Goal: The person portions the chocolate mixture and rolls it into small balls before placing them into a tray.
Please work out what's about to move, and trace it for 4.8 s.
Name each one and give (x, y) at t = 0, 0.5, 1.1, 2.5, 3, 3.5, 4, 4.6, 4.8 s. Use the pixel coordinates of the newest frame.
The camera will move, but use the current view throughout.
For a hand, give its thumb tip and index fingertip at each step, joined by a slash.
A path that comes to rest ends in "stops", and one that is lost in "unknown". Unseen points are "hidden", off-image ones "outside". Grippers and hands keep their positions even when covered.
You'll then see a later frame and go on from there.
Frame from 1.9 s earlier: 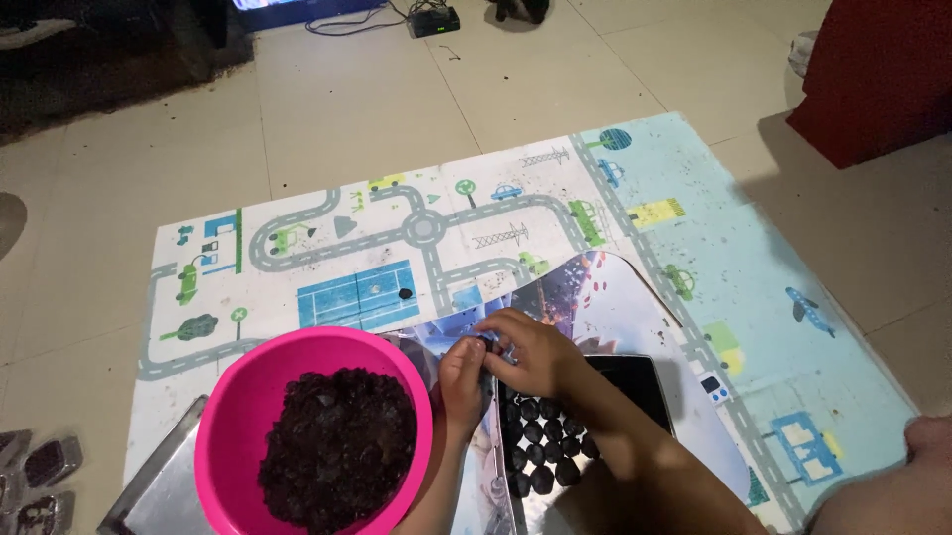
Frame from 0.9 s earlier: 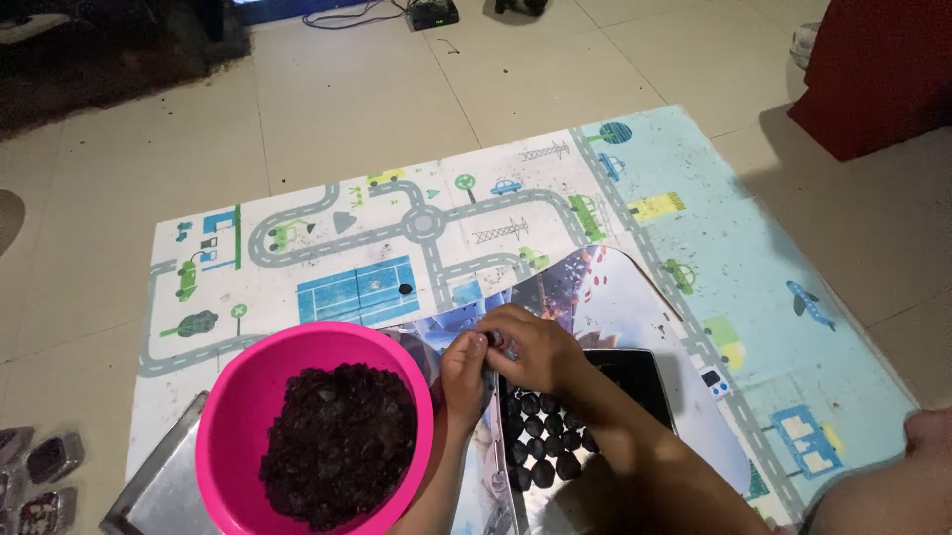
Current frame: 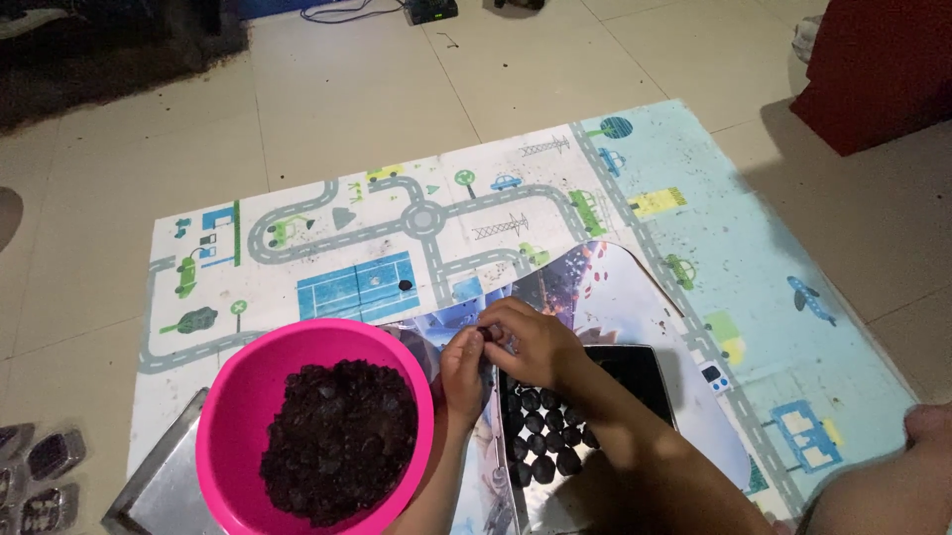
left hand: (475, 330)/(494, 338) (475, 330)/(492, 345) (472, 331)/(489, 355) (475, 331)/(494, 343) (473, 331)/(495, 340) (474, 329)/(496, 340) (478, 326)/(491, 336) (477, 326)/(479, 317) (480, 329)/(481, 320)
right hand: (490, 345)/(480, 326) (490, 348)/(479, 330) (493, 345)/(486, 329) (494, 341)/(481, 333) (495, 344)/(481, 321) (488, 344)/(482, 320) (494, 341)/(481, 320) (494, 331)/(484, 314) (494, 327)/(485, 319)

